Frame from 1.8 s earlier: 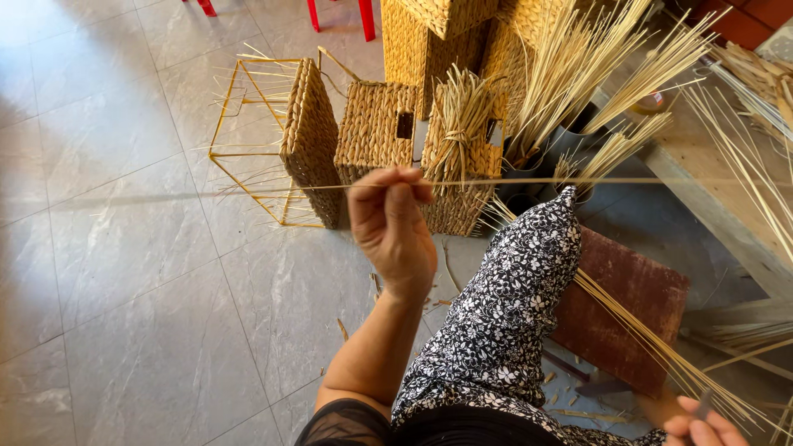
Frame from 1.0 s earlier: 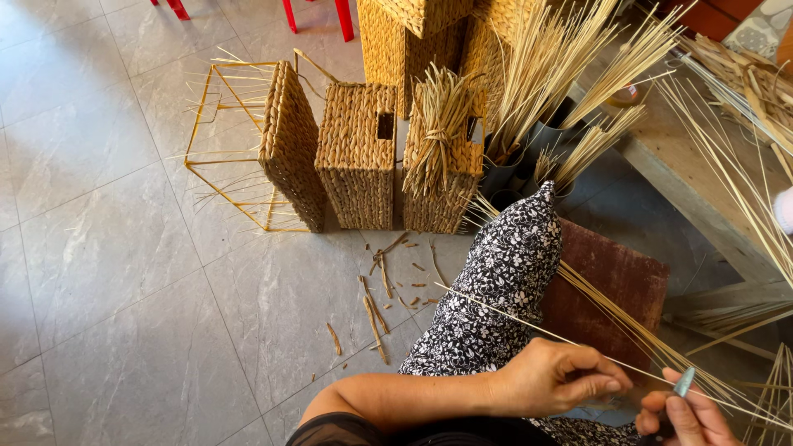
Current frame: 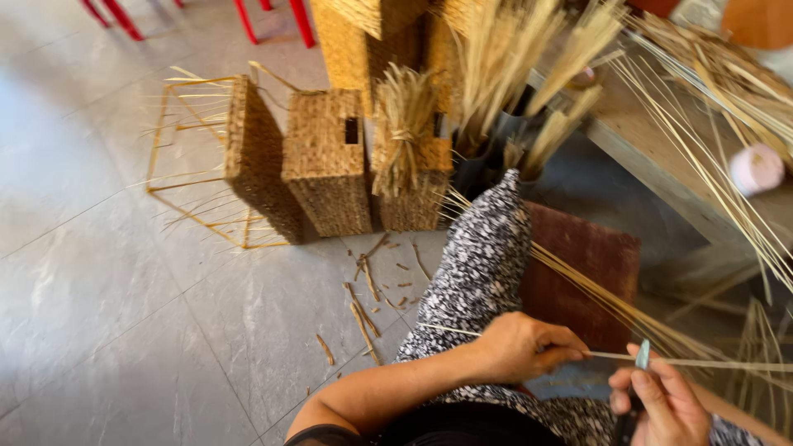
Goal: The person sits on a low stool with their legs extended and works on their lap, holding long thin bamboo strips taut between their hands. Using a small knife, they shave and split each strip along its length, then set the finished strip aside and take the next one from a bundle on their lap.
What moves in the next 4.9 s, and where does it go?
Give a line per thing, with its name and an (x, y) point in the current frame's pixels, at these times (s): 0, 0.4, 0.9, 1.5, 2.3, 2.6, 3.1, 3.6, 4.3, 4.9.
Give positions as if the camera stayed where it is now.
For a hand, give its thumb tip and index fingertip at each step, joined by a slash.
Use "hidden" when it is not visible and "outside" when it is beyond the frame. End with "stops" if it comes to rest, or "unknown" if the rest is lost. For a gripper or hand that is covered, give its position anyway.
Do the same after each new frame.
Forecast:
small black-handled knife: (636, 390) (648, 424) outside outside (568, 391) (634, 422) outside outside (630, 416) outside
long thin bamboo strip: (607, 356) (684, 388) (599, 370) (569, 285) (646, 369) (640, 378) (575, 364) (587, 337) (618, 372) (566, 356)
left hand: (578, 356)/(584, 351) (510, 348)/(520, 346) (443, 319)/(460, 315) (424, 289)/(436, 283) (520, 350)/(524, 349) (492, 343)/(501, 342) (450, 320)/(459, 316) (472, 323)/(479, 327) (476, 337)/(481, 342) (440, 312)/(448, 314)
right hand: (640, 375)/(635, 350) (661, 405)/(654, 380) (735, 441)/(733, 414) outside (567, 374)/(557, 353) (644, 396)/(637, 370) outside/(762, 428) outside/(732, 416) (637, 394)/(631, 369) outside

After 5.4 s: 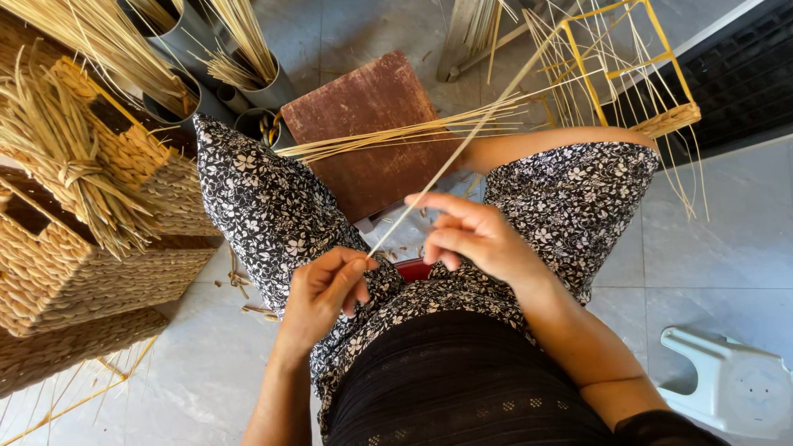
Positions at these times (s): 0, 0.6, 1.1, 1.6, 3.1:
small black-handled knife: (446, 232) (441, 232) (515, 202) (607, 175) (551, 183)
long thin bamboo strip: (428, 188) (447, 186) (452, 201) (423, 233) (403, 230)
left hand: (359, 262)/(372, 268) (381, 257)/(384, 255) (359, 275)/(361, 273) (340, 285)/(343, 282) (330, 283)/(335, 279)
right hand: (437, 233)/(416, 205) (433, 223)/(416, 214) (513, 176)/(500, 160) (630, 136)/(629, 118) (557, 151)/(549, 130)

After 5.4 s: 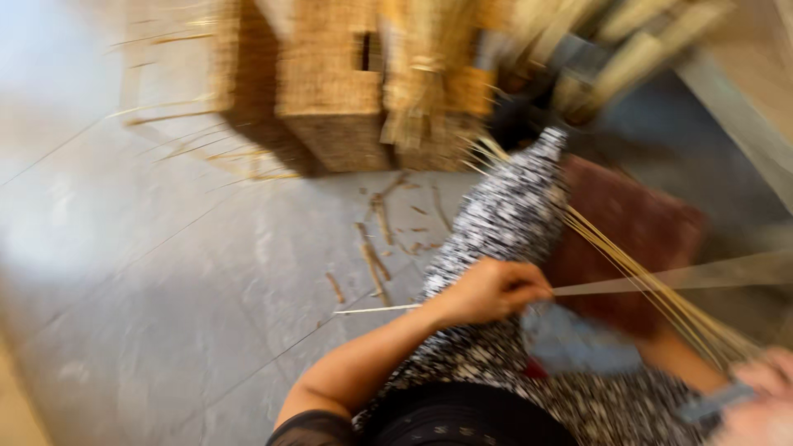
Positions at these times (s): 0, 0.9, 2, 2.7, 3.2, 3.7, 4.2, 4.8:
small black-handled knife: (716, 401) (723, 419) (631, 402) (692, 429) (764, 443) outside outside (623, 297)
long thin bamboo strip: (564, 291) (565, 325) (655, 354) (617, 321) (720, 338) outside outside hidden
left hand: (544, 297)/(548, 294) (489, 308)/(491, 309) (519, 348)/(522, 356) (515, 323)/(518, 326) outside outside/(607, 443) (664, 228)/(660, 223) (655, 181)/(653, 188)
right hand: (785, 349)/outside (775, 407)/(781, 380) (636, 385)/(665, 363) (721, 413)/(773, 377) outside outside outside (603, 273)/(610, 268)

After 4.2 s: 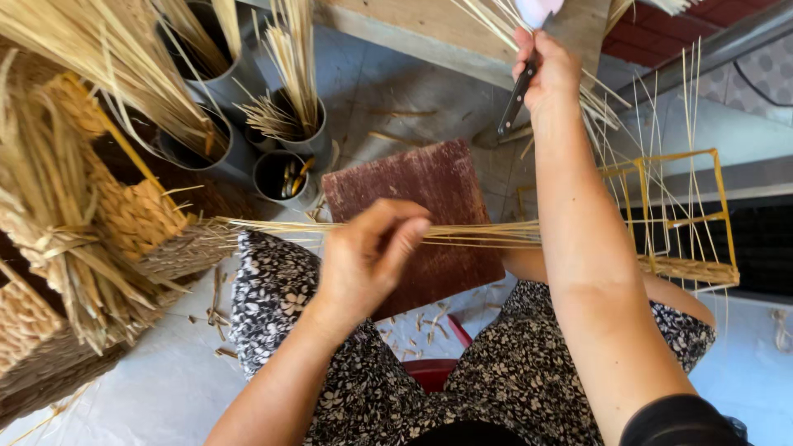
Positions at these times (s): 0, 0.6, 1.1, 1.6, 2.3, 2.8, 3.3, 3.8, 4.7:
small black-handled knife: (523, 81) (468, 232) (475, 227) (457, 233) (470, 251) (478, 254) (467, 324) (431, 371) (577, 345)
long thin bamboo strip: hidden hidden (427, 220) (391, 211) (398, 213) (422, 219) (444, 362) (467, 317) (486, 355)
left hand: (425, 225)/(421, 216) (388, 183)/(394, 185) (403, 177)/(400, 178) (397, 213)/(395, 206) (374, 204)/(373, 203) (392, 225)/(395, 224) (427, 369)/(429, 367) (400, 380)/(402, 375) (376, 423)/(380, 419)
right hand: outside (441, 223)/(442, 216) (445, 212)/(445, 208) (436, 213)/(440, 207) (455, 236)/(463, 221) (472, 238)/(464, 219) (458, 317)/(445, 288) (429, 374)/(412, 346) (586, 315)/(578, 287)

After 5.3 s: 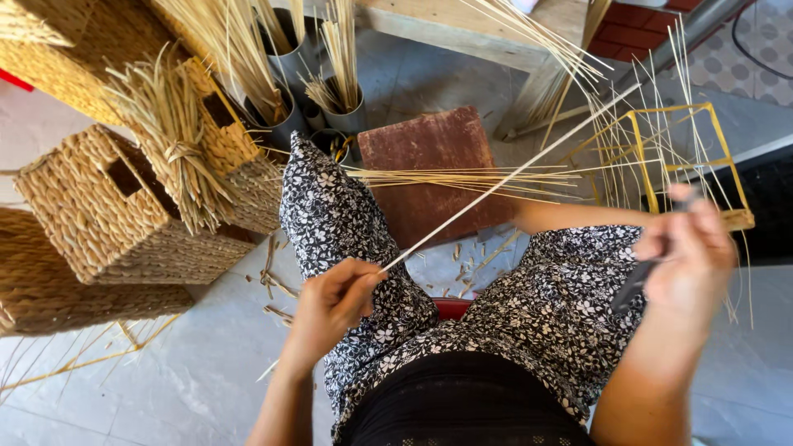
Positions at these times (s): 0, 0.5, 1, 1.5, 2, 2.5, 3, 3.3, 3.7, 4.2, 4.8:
small black-handled knife: (654, 254) (466, 281) (510, 273) (581, 251) (529, 290) (509, 271) (610, 231) (653, 246) (577, 245) (510, 265) (563, 241)
long thin bamboo strip: (446, 224) (503, 222) (485, 235) (434, 266) (454, 224) (501, 230) (465, 243) (433, 242) (449, 230) (472, 238) (466, 245)
left hand: (374, 278)/(380, 278) (430, 274)/(431, 273) (415, 281)/(417, 285) (370, 292)/(373, 294) (396, 277)/(404, 275) (433, 277)/(435, 278) (425, 265)/(427, 262) (414, 253)/(416, 253) (444, 239)/(447, 237) (459, 250)/(461, 245) (433, 265)/(436, 263)
right hand: (681, 211)/(677, 198) (462, 277)/(446, 257) (503, 245)/(489, 226) (590, 221)/(586, 197) (516, 256)/(503, 228) (502, 249)/(486, 233) (614, 200)/(612, 185) (643, 191)/(640, 175) (571, 212)/(562, 193) (502, 243)/(488, 221) (567, 207)/(562, 192)

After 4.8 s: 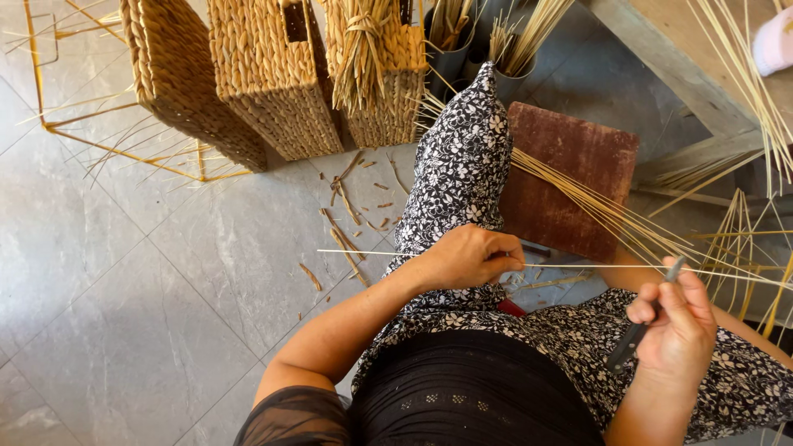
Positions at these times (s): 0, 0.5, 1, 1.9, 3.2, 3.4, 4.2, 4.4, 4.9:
small black-handled knife: (644, 316) (727, 359) (549, 309) (689, 338) (568, 296) (561, 262) (510, 227) stops
long thin bamboo strip: (551, 265) (542, 259) (595, 264) (542, 265) (520, 177) (529, 205) (437, 201) (442, 205) (444, 204)
partly woven basket with yellow wire frame: (143, 87) (143, 87) (143, 87) (143, 87) (143, 87) (143, 87) (141, 76) (142, 82) (170, 73)
left hand: (520, 265)/(521, 265) (480, 247)/(479, 250) (511, 264)/(508, 267) (505, 258)/(504, 258) (507, 172)/(515, 167) (501, 193)/(511, 189) (161, 50)/(108, 35) (180, 63)/(126, 43) (208, 46)/(160, 18)
right hand: (670, 288)/(676, 272) (776, 341)/(792, 328) (553, 291)/(550, 259) (716, 317)/(727, 301) (572, 277)/(573, 225) (577, 239)/(571, 204) (522, 204)/(505, 192) (526, 208)/(510, 197) (519, 206)/(503, 195)

